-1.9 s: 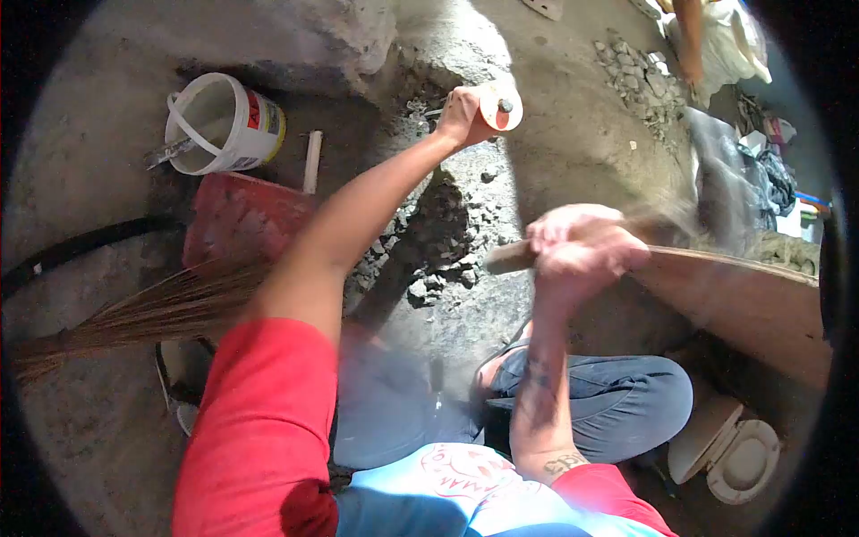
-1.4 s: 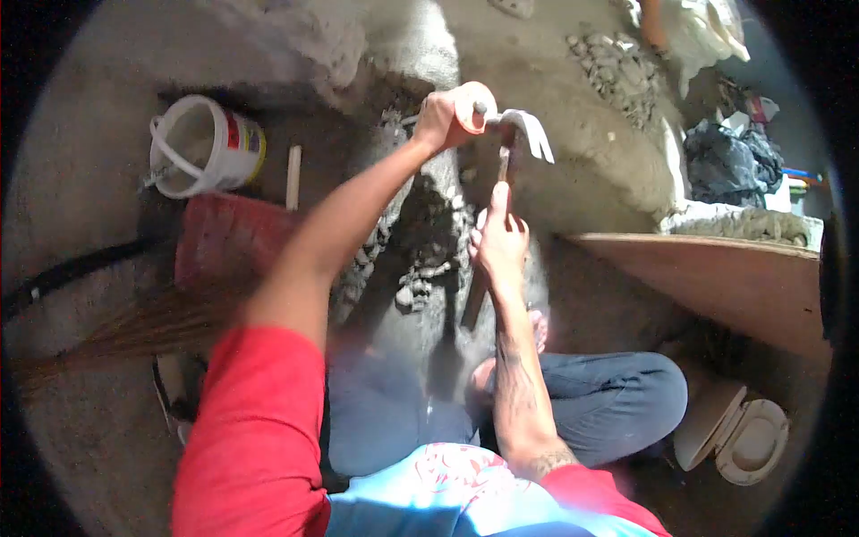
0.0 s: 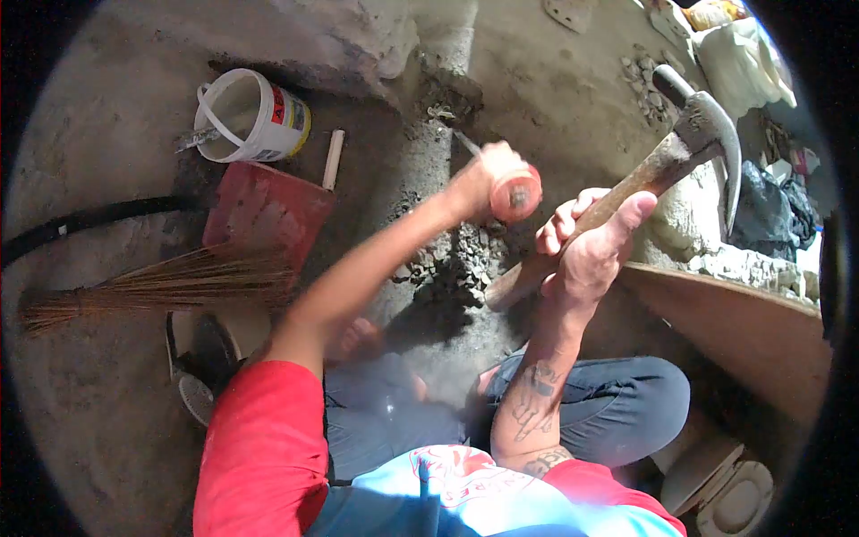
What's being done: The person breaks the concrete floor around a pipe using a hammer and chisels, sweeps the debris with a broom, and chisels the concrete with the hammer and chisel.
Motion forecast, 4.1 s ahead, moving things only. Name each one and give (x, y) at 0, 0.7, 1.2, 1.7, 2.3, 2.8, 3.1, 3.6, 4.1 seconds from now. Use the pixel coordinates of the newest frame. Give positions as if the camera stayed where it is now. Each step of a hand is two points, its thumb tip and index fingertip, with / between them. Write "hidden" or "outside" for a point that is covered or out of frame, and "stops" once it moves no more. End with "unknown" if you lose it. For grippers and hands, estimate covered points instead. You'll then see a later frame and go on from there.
claw hammer with wooden handle: (642, 181) (596, 167) (608, 193) (604, 204) (605, 203) (582, 177) (691, 57) (430, 25) (374, 57)
chisel with orange hand guard: (505, 185) (458, 108) (553, 160) (561, 184) (559, 184) (466, 85) (377, 38) (353, 116) (367, 103)
left hand: (518, 200)/(522, 182) (512, 119)/(503, 105) (486, 127)/(512, 107) (447, 114)/(444, 106) (475, 185)/(469, 146) (515, 100)/(505, 77) (430, 21)/(408, 17) (357, 94)/(348, 96) (383, 86)/(351, 83)
right hand: (655, 200)/(586, 203) (541, 161)/(530, 173) (569, 178)/(560, 173) (570, 194)/(570, 189) (572, 195)/(572, 191) (558, 179)/(540, 198) (683, 14)/(622, 65) (477, 57)/(560, 111) (386, 91)/(454, 116)

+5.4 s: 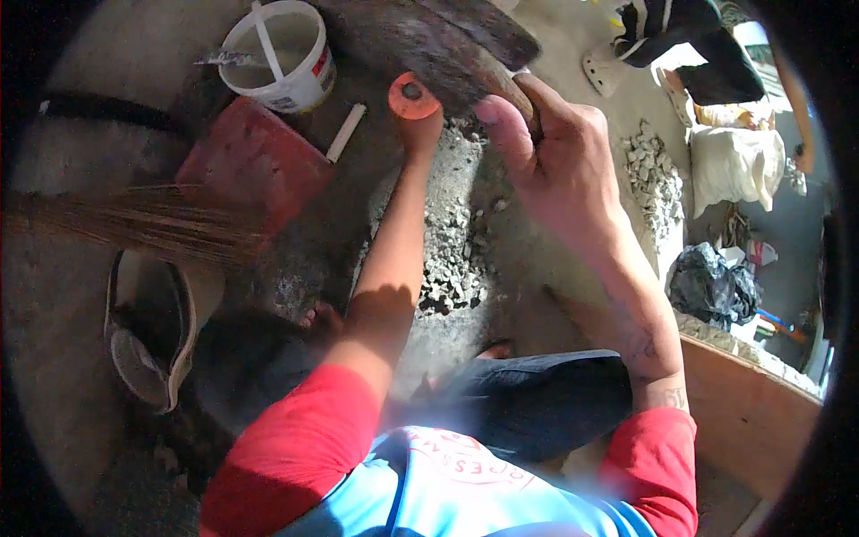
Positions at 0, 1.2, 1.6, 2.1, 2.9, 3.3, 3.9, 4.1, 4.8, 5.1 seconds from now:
claw hammer with wooden handle: (463, 74) (499, 78) (338, 145) (434, 141) (321, 189) (334, 190) (416, 138) (365, 172) (452, 128) (399, 115)
chisel with orange hand guard: (415, 99) (421, 103) (420, 102) (425, 103) (423, 108) (419, 107) (418, 108) (416, 109) (421, 106) (424, 114)
left hand: (435, 89)/(408, 75) (439, 90)/(420, 81) (434, 103)/(417, 94) (446, 108)/(426, 98) (440, 93)/(421, 83) (435, 96)/(416, 85) (434, 112)/(416, 100) (433, 116)/(415, 103) (411, 92)/(404, 88) (444, 91)/(429, 101)
right hand: (472, 111)/(499, 116) (446, 113)/(489, 121) (392, 175)/(443, 161) (402, 165)/(448, 185) (383, 204)/(447, 193) (385, 201)/(448, 188) (411, 166)/(449, 182) (391, 185)/(439, 189) (466, 171)/(490, 188) (404, 158)/(438, 172)

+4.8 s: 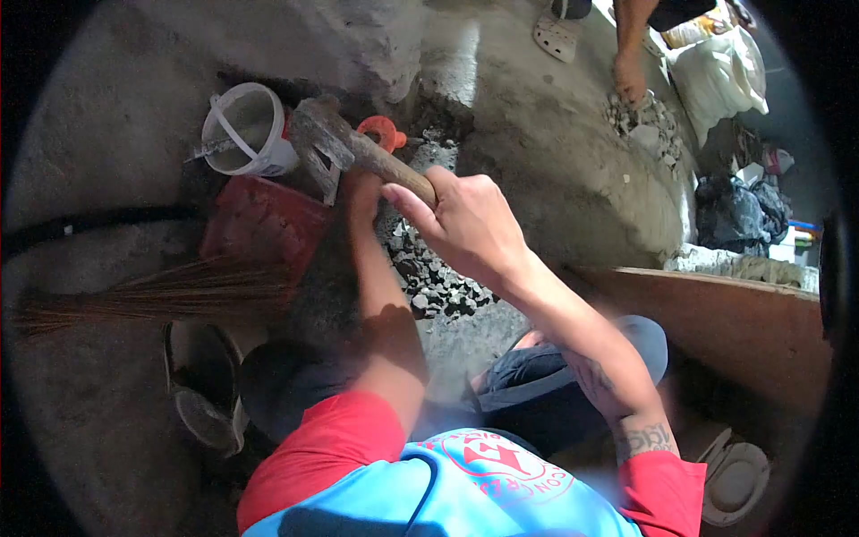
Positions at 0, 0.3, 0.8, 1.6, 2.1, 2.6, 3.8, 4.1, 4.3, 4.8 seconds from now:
claw hammer with wooden handle: (376, 161) (296, 187) (247, 213) (355, 184) (263, 76) (214, 501) outside outside outside (487, 219)
chisel with orange hand guard: (384, 136) (392, 140) (421, 144) (553, 176) (414, 200) (389, 159) (408, 157) (416, 141) (382, 157) (409, 200)
left hand: (370, 127)/(365, 124) (400, 115)/(392, 127) (418, 139)/(394, 143) (586, 205)/(574, 183) (430, 180)/(425, 191) (390, 177)/(382, 175) (401, 160)/(397, 155) (410, 157)/(400, 154) (386, 173)/(373, 165) (429, 178)/(426, 185)
right hand: (392, 194)/(433, 195) (300, 218)/(359, 206) (253, 260)/(313, 232) (401, 383)/(415, 242) (333, 344)/(380, 217) outside/(358, 347) outside/(395, 354) outside/(373, 347) outside/(371, 368) (743, 43)/(660, 46)

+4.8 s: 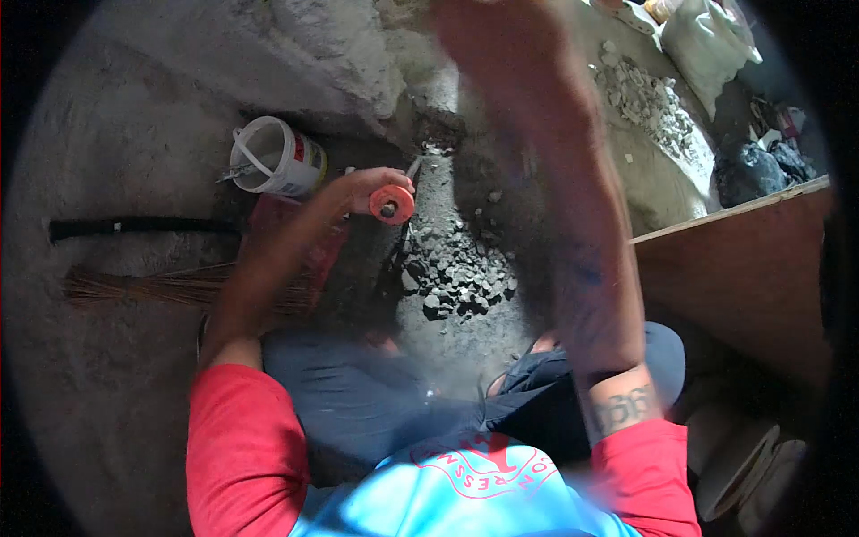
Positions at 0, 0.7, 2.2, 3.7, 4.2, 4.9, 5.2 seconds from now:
claw hammer with wooden handle: (361, 161) (461, 177) (536, 207) (495, 148) (549, 160) (560, 173) (560, 177)
chisel with orange hand guard: (396, 197) (392, 181) (411, 118) (476, 122) (483, 130) (486, 125) (506, 137)
left hand: (411, 176)/(411, 183) (393, 164)/(399, 172) (396, 87)/(405, 94) (492, 126)/(481, 117) (491, 127)/(480, 125) (493, 121)/(485, 118) (507, 128)/(495, 129)
right hand: outside (464, 193)/(487, 214) (537, 218)/(536, 246) (501, 149)/(495, 185) (558, 165)/(535, 196) (570, 177)/(543, 206) (571, 182)/(542, 211)

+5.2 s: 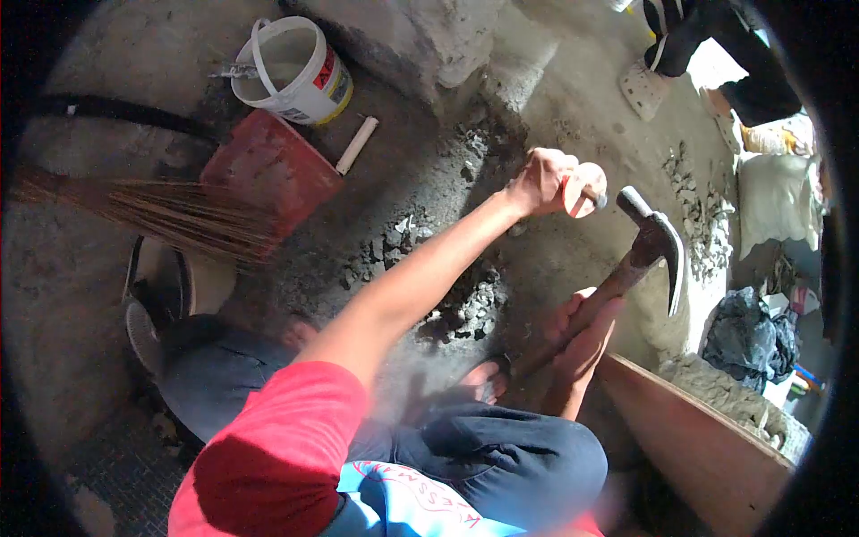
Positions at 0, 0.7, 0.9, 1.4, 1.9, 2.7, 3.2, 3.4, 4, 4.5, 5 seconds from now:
claw hammer with wooden handle: (617, 282) (603, 268) (602, 269) (607, 269) (604, 274) (600, 281) (612, 276) (618, 265) (598, 234) (663, 307) (596, 223)
chisel with orange hand guard: (574, 188) (547, 159) (550, 164) (546, 163) (543, 172) (555, 179) (557, 162) stops
left hand: (581, 180)/(567, 172) (562, 167)/(549, 152) (563, 173)/(553, 155) (556, 165)/(540, 154) (553, 183)/(546, 167) (557, 182)/(552, 165) (565, 171)/(557, 152) (571, 168)/(563, 151) (570, 173)/(563, 154) (565, 169)/(554, 152) (566, 163)/(552, 147)
right hand: (627, 298)/(577, 302) (611, 287)/(560, 291) (610, 286)/(559, 290) (616, 286)/(567, 285) (615, 291)/(565, 289) (602, 295)/(565, 276) (612, 288)/(565, 272) (626, 273)/(575, 271) (617, 244)/(572, 252) (666, 303)/(624, 279) (604, 236)/(560, 254)

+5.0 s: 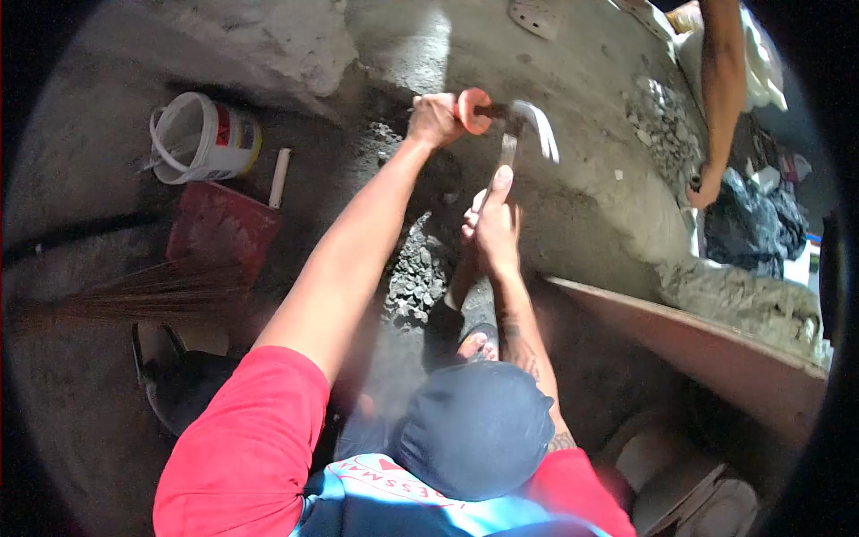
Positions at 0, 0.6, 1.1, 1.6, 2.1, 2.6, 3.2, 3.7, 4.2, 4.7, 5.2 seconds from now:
claw hammer with wooden handle: (506, 161) (586, 209) (526, 168) (564, 202) (520, 170) (538, 217) (528, 207) (515, 185) (484, 99) (413, 67) (386, 36)
chisel with orange hand guard: (466, 110) (466, 111) (464, 112) (466, 112) (467, 111) (441, 138) (469, 104) (438, 105) (400, 64) (375, 58) (369, 52)
left hand: (473, 115)/(455, 105) (466, 119)/(448, 110) (478, 109)/(458, 102) (477, 119)/(459, 106) (481, 116)/(466, 105) (448, 136)/(440, 127) (475, 107)/(462, 95) (456, 101)/(451, 93) (414, 54)/(408, 47) (391, 53)/(387, 41) (397, 45)/(392, 34)
right hand: (518, 171)/(482, 206) (586, 206)/(536, 209) (535, 175)/(509, 208) (562, 197)/(527, 205) (529, 167)/(500, 201) (540, 229)/(505, 262) (537, 213)/(494, 235) (529, 194)/(487, 220) (474, 116)/(459, 159) (409, 72)/(427, 108) (379, 51)/(407, 70)

